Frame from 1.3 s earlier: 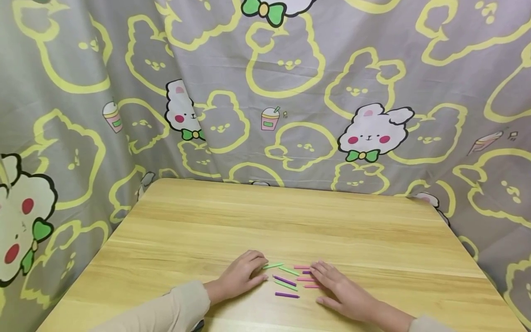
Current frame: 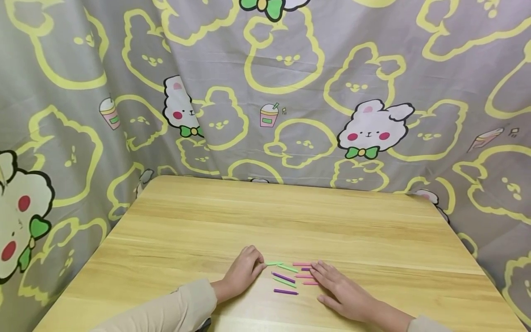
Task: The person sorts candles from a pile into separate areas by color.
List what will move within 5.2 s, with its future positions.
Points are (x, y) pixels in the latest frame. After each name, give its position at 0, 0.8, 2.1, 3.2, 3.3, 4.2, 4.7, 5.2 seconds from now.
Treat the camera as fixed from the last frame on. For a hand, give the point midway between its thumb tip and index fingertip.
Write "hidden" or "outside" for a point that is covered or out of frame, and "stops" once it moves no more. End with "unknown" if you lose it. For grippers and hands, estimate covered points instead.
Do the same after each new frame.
green candle: (274, 264) (270, 261) (260, 237) stops
left hand: (264, 267) (260, 264) (252, 240) (250, 240) (251, 238) (269, 258) (277, 267) (280, 269)

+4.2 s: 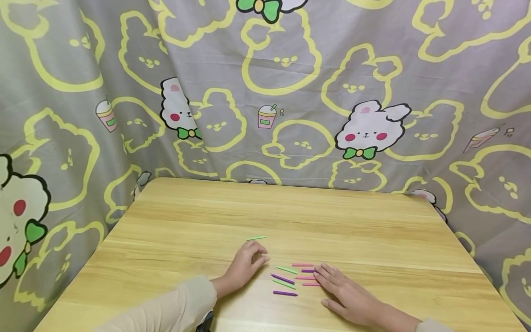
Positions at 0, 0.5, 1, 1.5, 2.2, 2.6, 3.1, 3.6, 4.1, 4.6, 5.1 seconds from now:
green candle: (287, 269) (287, 269) (287, 269) (287, 270) (287, 270) (284, 268) (274, 261) (267, 254) (258, 249) (255, 245) (256, 242)
left hand: (268, 260) (276, 268) (279, 271) (280, 271) (279, 271) (277, 270) (266, 264) (259, 258) (251, 253) (247, 249) (249, 247)

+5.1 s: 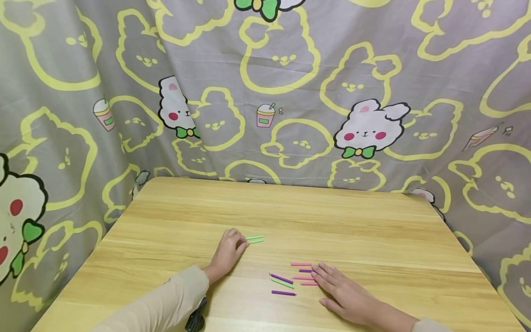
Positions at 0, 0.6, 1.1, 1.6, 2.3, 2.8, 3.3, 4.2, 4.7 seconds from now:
left hand: (247, 246) (248, 245) (250, 253) (254, 259) (263, 275) (270, 284) stops

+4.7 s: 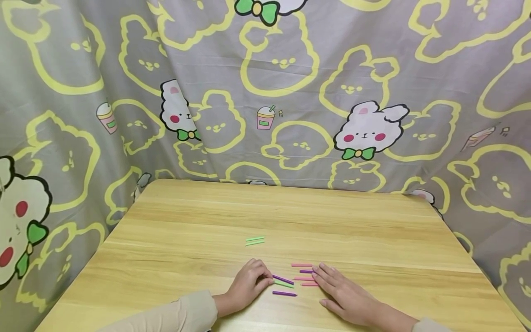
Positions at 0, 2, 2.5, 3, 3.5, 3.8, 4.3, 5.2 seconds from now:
green candle: (283, 283) (279, 285) (276, 278) (266, 265) (261, 254) (257, 250) (255, 247) (254, 246)
left hand: (273, 284) (270, 285) (266, 278) (258, 266) (252, 257) (249, 253) stops

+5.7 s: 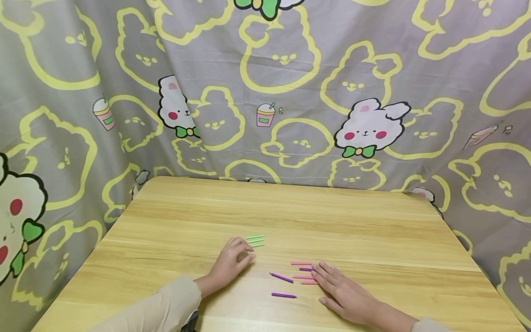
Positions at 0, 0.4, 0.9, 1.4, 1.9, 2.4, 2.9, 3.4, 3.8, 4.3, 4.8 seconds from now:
purple candle: (281, 278) (281, 278) (281, 278) (283, 277) (283, 277) (282, 277) (284, 270) (285, 260) (289, 253) (296, 250) (298, 241)
left hand: (254, 258) (264, 271) (273, 277) (275, 278) (275, 278) (274, 277) (275, 271) (277, 261) (281, 254) (288, 251) (290, 242)

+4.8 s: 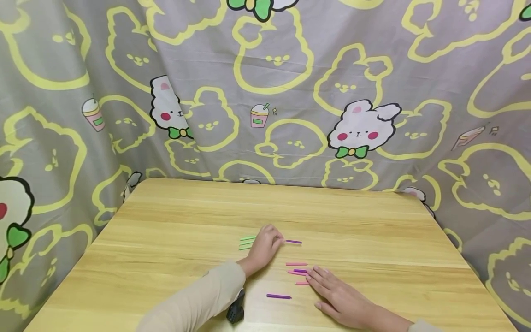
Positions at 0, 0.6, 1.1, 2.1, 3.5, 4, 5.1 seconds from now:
left hand: (285, 242) (285, 240) (285, 240) (285, 240) (273, 271) (269, 283) (270, 295)

